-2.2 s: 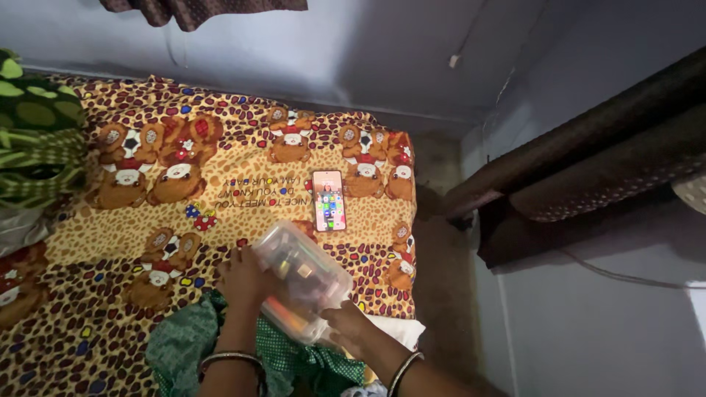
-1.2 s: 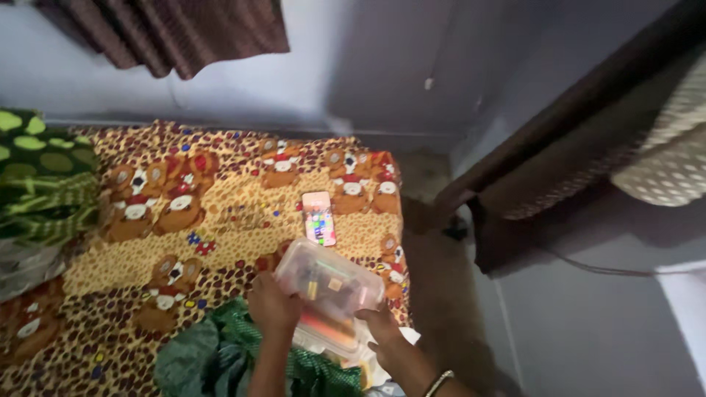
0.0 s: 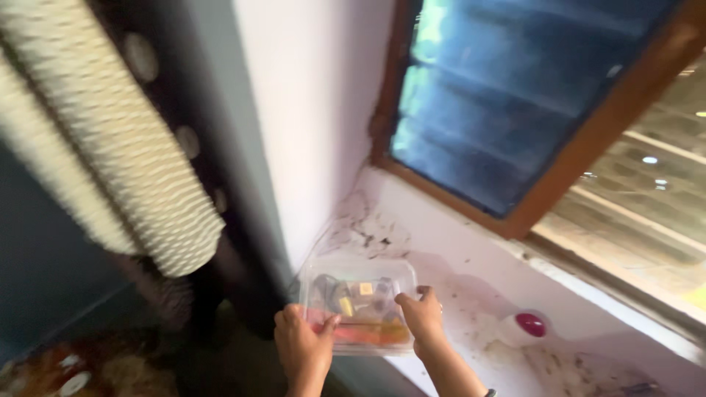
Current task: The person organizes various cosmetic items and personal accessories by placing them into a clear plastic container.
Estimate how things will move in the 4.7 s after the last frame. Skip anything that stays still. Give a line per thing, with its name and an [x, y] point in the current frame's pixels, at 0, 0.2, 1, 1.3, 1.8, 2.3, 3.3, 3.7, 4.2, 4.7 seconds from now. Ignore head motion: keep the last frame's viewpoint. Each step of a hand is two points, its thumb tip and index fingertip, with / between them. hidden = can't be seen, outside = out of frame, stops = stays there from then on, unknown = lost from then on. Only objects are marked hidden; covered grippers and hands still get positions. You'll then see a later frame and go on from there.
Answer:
clear plastic container with hinged lid: [359, 305] [390, 284] [425, 258] [433, 235] [435, 232] [440, 232] [440, 232] [440, 232] [441, 239] [436, 238]
red and yellow comb: [364, 332] [364, 332] [364, 332] [364, 332] [433, 254] [458, 201] [517, 191] [503, 235] [493, 222] [493, 222]
red bottle with square gold cap: [365, 291] [365, 291] [365, 291] [365, 291] [365, 291] [365, 291] [365, 291] [442, 226] [439, 235] [441, 244]
left hand: [338, 318]/[303, 310] [368, 289]/[338, 277] [403, 210]/[387, 223] [410, 188]/[410, 196] [405, 255]/[415, 249] [428, 230]/[420, 227] [413, 237]/[421, 238] [431, 242]/[446, 225] [430, 247]/[435, 237] [435, 259]/[440, 248]
right hand: [397, 299]/[418, 288] [427, 290]/[444, 283] [475, 254]/[468, 266] [519, 228]/[494, 228] [497, 216]/[489, 216] [483, 217]/[487, 218] [510, 231]/[519, 235] [500, 268]/[502, 269] [474, 242]/[489, 231] [491, 230]/[513, 234]

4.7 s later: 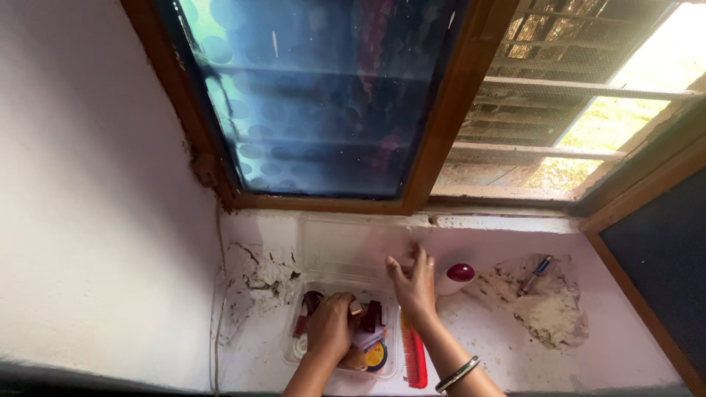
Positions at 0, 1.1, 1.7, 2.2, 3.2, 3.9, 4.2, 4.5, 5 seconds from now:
red bottle with square gold cap: [354, 311] [356, 300] [360, 300] [369, 304] [440, 307] [439, 321] stops
black and gold cosmetic bottle: hidden hidden hidden hidden [342, 306] [335, 309] [338, 302] [353, 291] [408, 272]
left hand: [354, 316]/[352, 301] [357, 303]/[353, 282] [355, 302]/[354, 282] [345, 299]/[346, 294] [340, 316]/[333, 286] [336, 285]/[322, 282] [310, 292]/[305, 289] [331, 285]/[334, 287] [343, 296]/[345, 293]
right hand: [390, 257]/[409, 246] [352, 315]/[359, 295] [355, 320]/[359, 284] [364, 313]/[365, 265] [436, 312]/[445, 289] [341, 309]/[347, 286] [341, 296]/[350, 286] [341, 294]/[350, 275] [408, 261]/[417, 247]

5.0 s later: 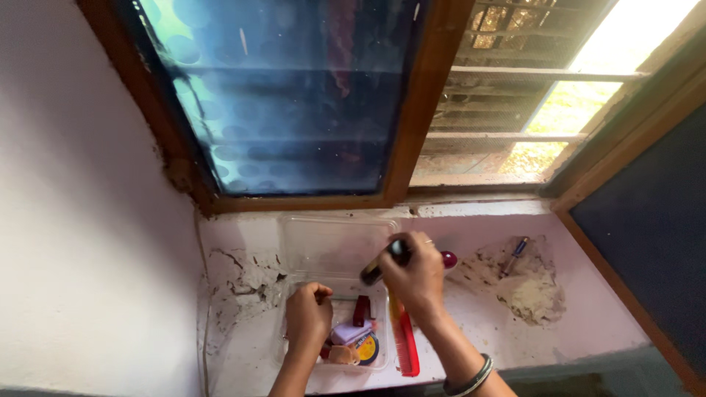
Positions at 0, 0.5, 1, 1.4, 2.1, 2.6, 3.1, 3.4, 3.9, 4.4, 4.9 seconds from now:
black and gold cosmetic bottle: [385, 261] [455, 251] [449, 276] [445, 278] [434, 284] stops
dark red rectangular lipstick: [361, 310] [361, 310] [353, 304] [335, 297] [356, 300] [409, 304] [392, 328] [381, 345] stops
small lavender case: [351, 332] [351, 332] [351, 332] [351, 332] [351, 332] [351, 332] [359, 296] [347, 293] [339, 293] [372, 275] [377, 292]
left hand: [326, 296]/[329, 293] [363, 312]/[351, 299] [344, 306]/[341, 299] [323, 297]/[322, 290] [337, 293]/[334, 287] [353, 320]/[350, 304] [345, 325]/[341, 306] [346, 308]/[338, 295] [330, 301]/[339, 295] [378, 328]/[375, 308] [346, 310]/[343, 290]
right hand: [386, 254]/[394, 240] [441, 248]/[463, 242] [440, 275]/[456, 268] [422, 263]/[443, 254] [357, 315]/[364, 294] [404, 309]/[421, 315] [399, 297]/[404, 296] [374, 287]/[370, 278] [339, 326]/[336, 282] [373, 305]/[376, 263] [385, 308]/[382, 284]

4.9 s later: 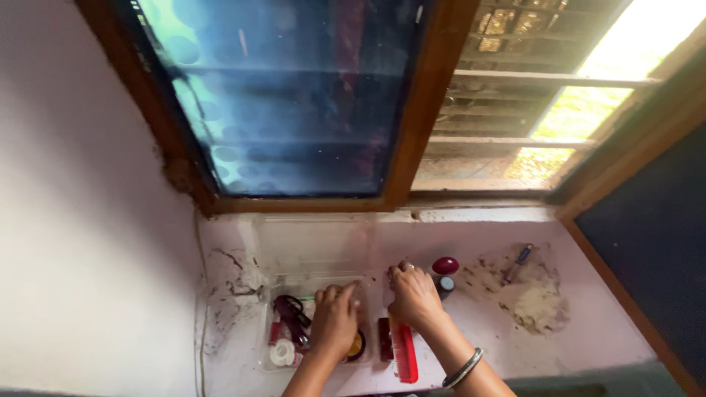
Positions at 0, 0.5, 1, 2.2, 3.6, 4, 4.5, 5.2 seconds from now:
small lavender case: [390, 289] hidden hidden [386, 316] stops
small pale pink tube: hidden [354, 310] [340, 300] [344, 296] [289, 385] outside outside [329, 306]
left hand: [355, 303]/[353, 282] [345, 315]/[357, 301] [343, 309]/[344, 304] [343, 295]/[341, 288] outside outside outside outside
right hand: [396, 304]/[393, 280] [386, 288]/[385, 270] [375, 282]/[375, 272] [346, 307]/[350, 276] [295, 389]/[288, 378] outside outside [322, 317]/[322, 308]

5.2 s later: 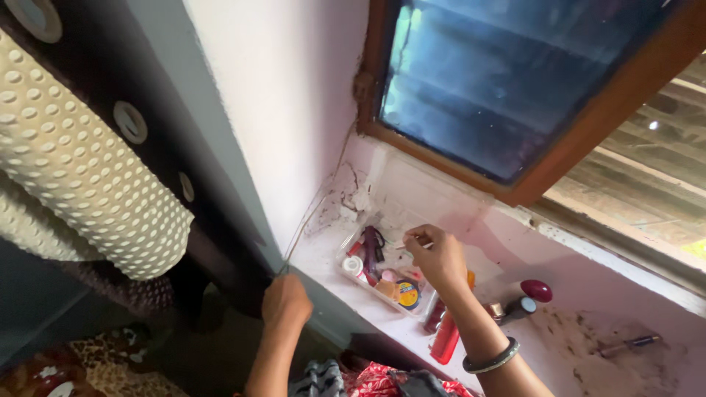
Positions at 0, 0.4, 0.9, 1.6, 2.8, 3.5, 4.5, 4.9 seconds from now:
slim maroon lipstick tube: [371, 254] [371, 254] [371, 254] [371, 254] [371, 254] [371, 254] [389, 218] [413, 208]
small pale pink tube: [415, 239] [338, 263] [367, 242] [356, 251] [371, 243] [452, 235] [447, 210] hidden
left hand: [297, 303]/[297, 298] [344, 281]/[336, 241] [348, 292]/[342, 283] [338, 285]/[327, 257] [357, 254]/[362, 245] [373, 225]/[377, 219] [386, 223]/[389, 215] [414, 211]/[418, 183]
right hand: [407, 240]/[409, 236] [334, 271]/[339, 261] [368, 247]/[374, 234] [352, 255]/[358, 247] [377, 249]/[379, 237] [453, 235]/[455, 228] [442, 211]/[442, 204] [415, 211]/[418, 192]

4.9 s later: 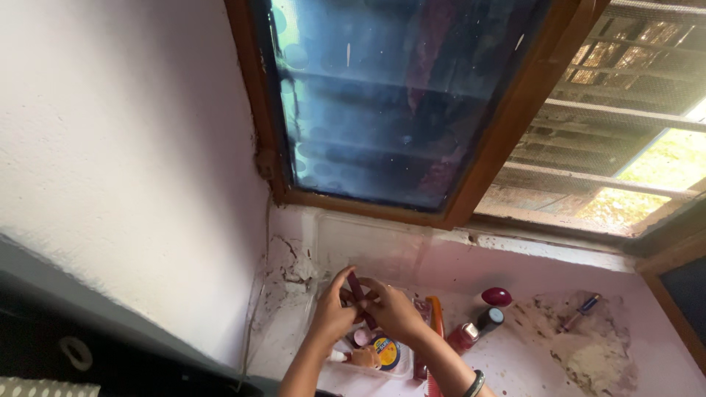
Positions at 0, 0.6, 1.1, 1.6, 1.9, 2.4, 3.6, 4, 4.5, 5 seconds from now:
slim maroon lipstick tube: [360, 298] [389, 297] [429, 291] stops
small pale pink tube: hidden hidden hidden hidden hidden hidden [369, 291] [448, 265] [457, 273] hidden
left hand: [362, 302]/[353, 267] [352, 281]/[349, 278] [329, 301]/[330, 299] [326, 314]/[328, 305] [330, 320]/[332, 316] [330, 326]/[332, 323] [352, 291]/[352, 294] [342, 314]/[340, 305] [341, 316]/[339, 306] [335, 328]/[343, 310]
right hand: [364, 305]/[358, 280] [387, 308]/[374, 270] [433, 289]/[430, 278] [429, 289]/[435, 275] [430, 267]/[435, 251] [358, 338]/[349, 329] [372, 310]/[367, 272] [450, 264]/[457, 251] [457, 272]/[459, 266] [436, 295]/[439, 283]

